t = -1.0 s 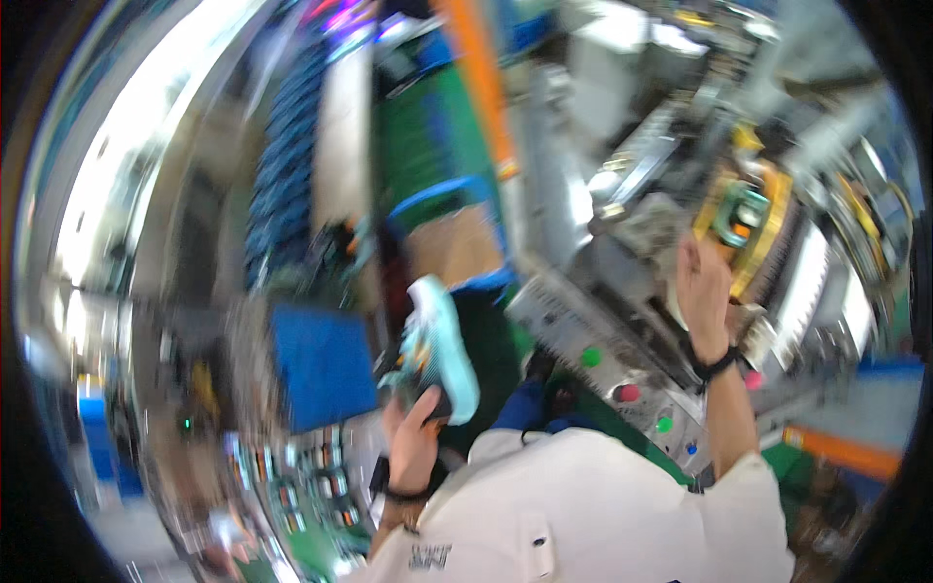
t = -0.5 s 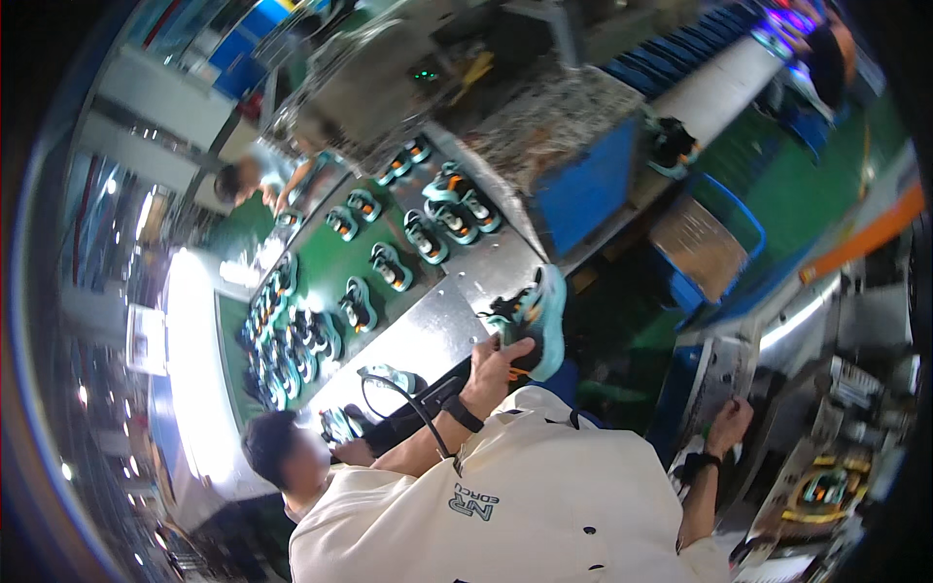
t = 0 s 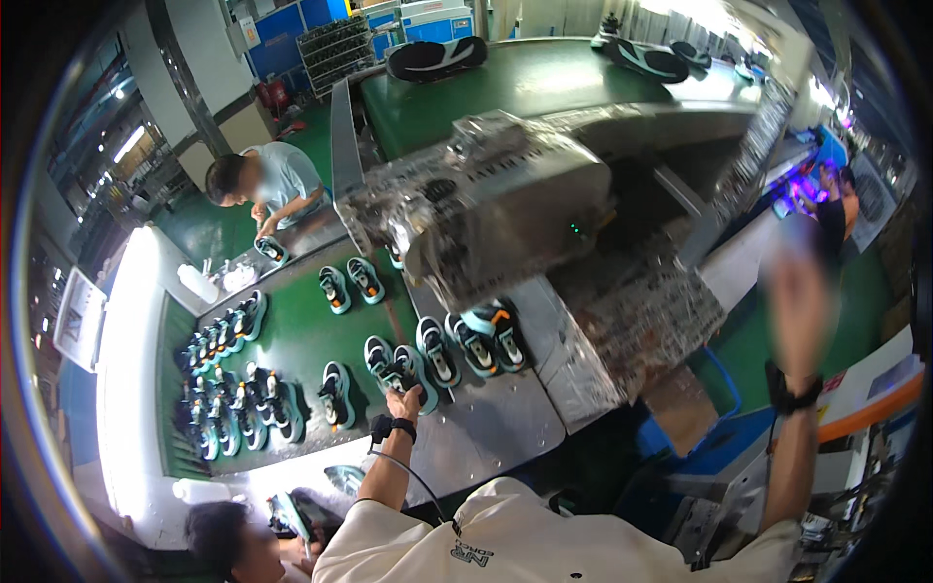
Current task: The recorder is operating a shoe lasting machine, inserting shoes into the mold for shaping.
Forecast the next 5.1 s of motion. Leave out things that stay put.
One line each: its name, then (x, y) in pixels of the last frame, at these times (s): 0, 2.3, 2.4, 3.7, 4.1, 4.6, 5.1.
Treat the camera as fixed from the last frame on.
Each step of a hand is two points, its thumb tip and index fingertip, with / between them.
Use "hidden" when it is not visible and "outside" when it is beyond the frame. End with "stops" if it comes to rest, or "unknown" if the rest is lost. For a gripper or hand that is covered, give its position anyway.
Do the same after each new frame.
black and turquoise sneaker: hidden outside outside (749, 549) (733, 568) (730, 570) (719, 561)
left hand: (418, 388)/(406, 386) outside outside (731, 549)/(730, 540) (716, 568)/(714, 557) (708, 570)/(708, 566) (702, 562)/(699, 555)

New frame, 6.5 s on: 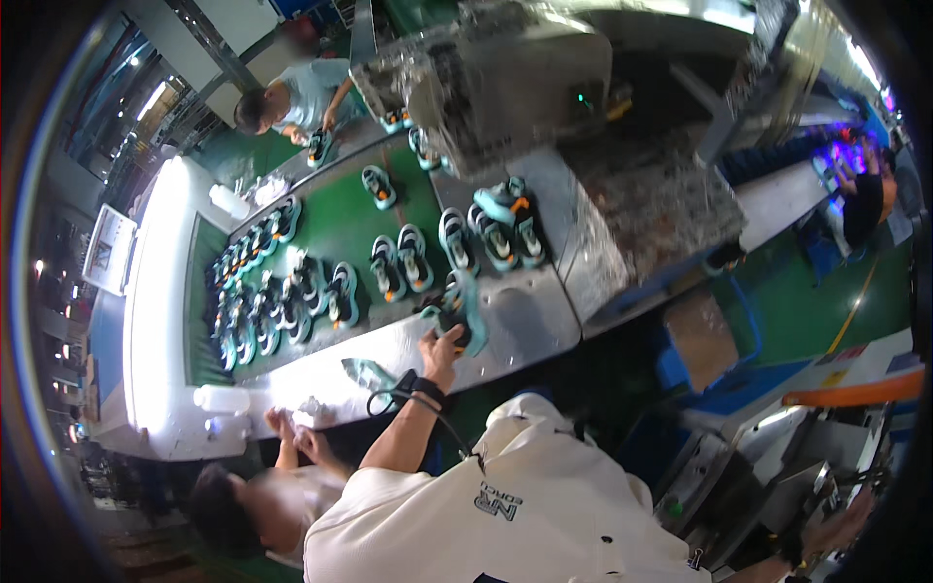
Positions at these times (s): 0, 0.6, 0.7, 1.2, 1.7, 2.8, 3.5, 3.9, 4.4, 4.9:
black and turquoise sneaker: (456, 312) (400, 277) (437, 275) (420, 275) stops
black and turquoise sneaker: hidden outside outside outside (797, 503) outside outside stops
black and turquoise sneaker: hidden hidden hidden hidden outside outside (770, 521) (748, 544) (751, 515) (741, 528)
left hand: (457, 328)/(454, 327) (408, 300)/(389, 293) (446, 296)/(424, 283) (538, 186)/(597, 213) (757, 467)/(765, 459) outside/(716, 582) (743, 459)/(739, 462) (734, 479)/(731, 477) (721, 461)/(722, 453) (722, 460)/(712, 460)
right hand: (859, 486)/(864, 484) outside (488, 3)/outside (688, 88)/outside (745, 518)/(778, 500) outside (723, 542)/(723, 542) (648, 487)/(666, 486) unknown

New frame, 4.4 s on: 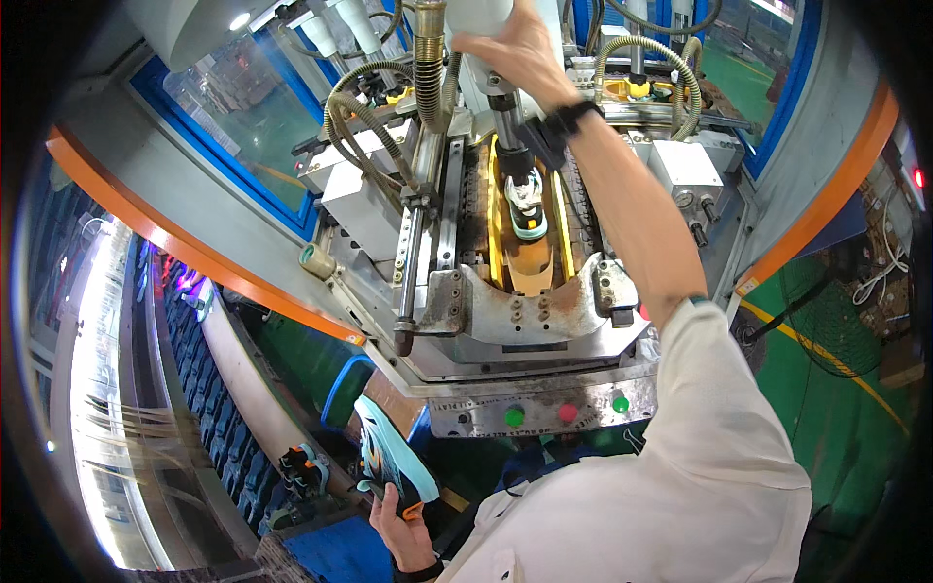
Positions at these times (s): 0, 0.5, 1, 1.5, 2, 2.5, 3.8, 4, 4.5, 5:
black and turquoise sneaker: (391, 458) (400, 478) (452, 509) outside outside outside hidden hidden hidden hidden
black and turquoise sneaker: hidden hidden hidden outside outside hidden (578, 302) (659, 258) (660, 195) (562, 210)
black and turquoise sneaker: hidden hidden hidden hidden hidden hidden (563, 199) (563, 199) (548, 212) (439, 373)
left hand: (390, 487)/(387, 477) (385, 500)/(396, 500) (424, 524)/(433, 523) outside outside outside (558, 338)/(547, 313) (568, 231)/(539, 230) (542, 218)/(541, 219) (439, 426)/(431, 410)
right hand: (474, 27)/outside (440, 48)/outside (395, 327)/(381, 308) outside unknown

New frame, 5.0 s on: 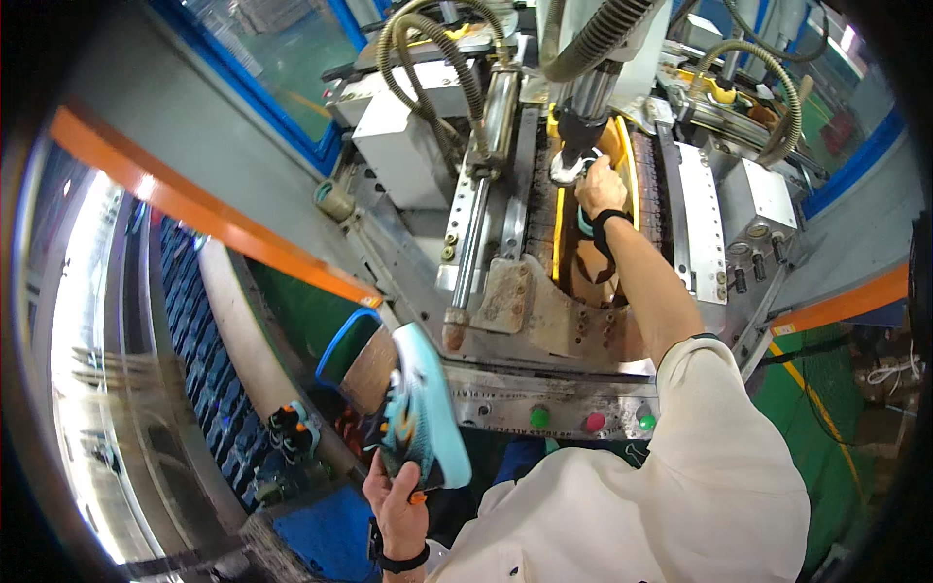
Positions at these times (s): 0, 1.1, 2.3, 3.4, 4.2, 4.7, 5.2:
black and turquoise sneaker: hidden hidden hidden (747, 466) (642, 184) (589, 317) (452, 505)
black and turquoise sneaker: (418, 411) outside outside hidden hidden hidden hidden
black and turquoise sneaker: hidden hidden outside (451, 559) (766, 277) (637, 202) (646, 224)
left hand: (412, 464)/(405, 436) outside outside (459, 533)/(427, 503) (640, 213)/(614, 199) (545, 385)/(532, 351) (473, 523)/(458, 511)
right hand: (587, 179)/(606, 162) (366, 435)/(358, 431) unknown

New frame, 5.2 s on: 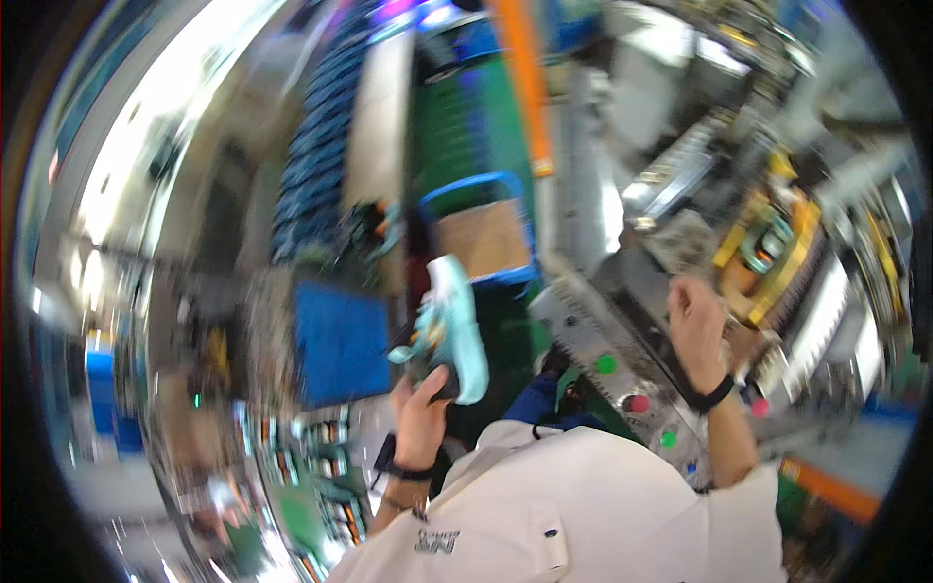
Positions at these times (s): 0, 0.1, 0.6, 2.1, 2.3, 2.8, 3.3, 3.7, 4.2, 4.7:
black and turquoise sneaker: (443, 334) (445, 361) (361, 483) (334, 473) stops
black and turquoise sneaker: hidden hidden hidden hidden hidden hidden (816, 332) (798, 270) (754, 331) (460, 363)
black and turquoise sneaker: hidden hidden hidden (118, 347) (102, 384) (383, 487) (807, 452) (815, 471) (809, 297) (798, 281)
left hand: (439, 380)/(435, 359) (445, 391)/(446, 376) (376, 484)/(375, 481) (339, 461)/(331, 474) (318, 449)/(314, 434) (403, 433)/(405, 373) (800, 347)/(782, 302) (791, 300)/(783, 258) (718, 351)/(720, 316) (456, 419)/(440, 385)
right hand: (676, 288)/(679, 282) (621, 324)/(622, 315) (573, 286)/(571, 273) (122, 341)/(107, 328) (118, 382)/(99, 349) (437, 517)/(470, 415) (790, 465)/(810, 454) (805, 490)/(820, 484) (820, 287)/(831, 293) (746, 305)/(756, 293)

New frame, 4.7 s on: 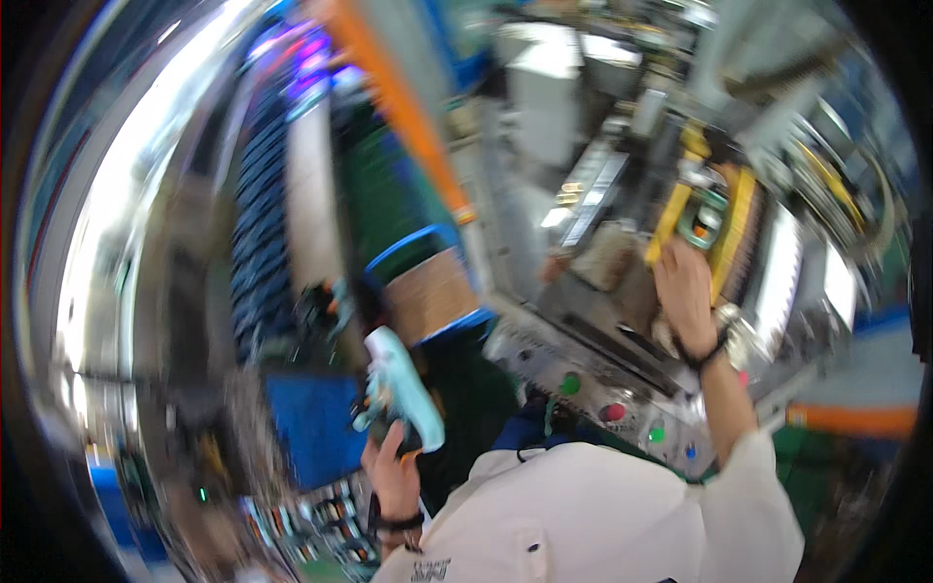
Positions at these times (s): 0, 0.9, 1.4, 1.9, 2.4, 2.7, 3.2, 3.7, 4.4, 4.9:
black and turquoise sneaker: (399, 391) (359, 552) (336, 556) (307, 535) stops
black and turquoise sneaker: hidden hidden hidden hidden hidden hidden (826, 424) (771, 262) (694, 353) (451, 467)
black and turquoise sneaker: (149, 480) (149, 480) (149, 480) (143, 448) (133, 463) (226, 512) (666, 439) (813, 418) (747, 265) (741, 275)
left hand: (414, 440)/(393, 415) (369, 551)/(368, 550) (338, 555)/(345, 557) (322, 533)/(316, 542) (315, 531)/(317, 520) (246, 508)/(275, 476) (634, 459)/(637, 401) (757, 281)/(733, 252) (600, 396)/(599, 356) (456, 472)/(455, 457)
right hand: (660, 260)/(666, 246) (286, 366)/(279, 362) (155, 503)/(142, 499) (137, 445)/(128, 443) (106, 449)/(103, 438) (161, 460)/(156, 439) (664, 486)/(699, 420) (812, 441)/(826, 429) (759, 245)/(774, 245) (674, 334)/(677, 328)

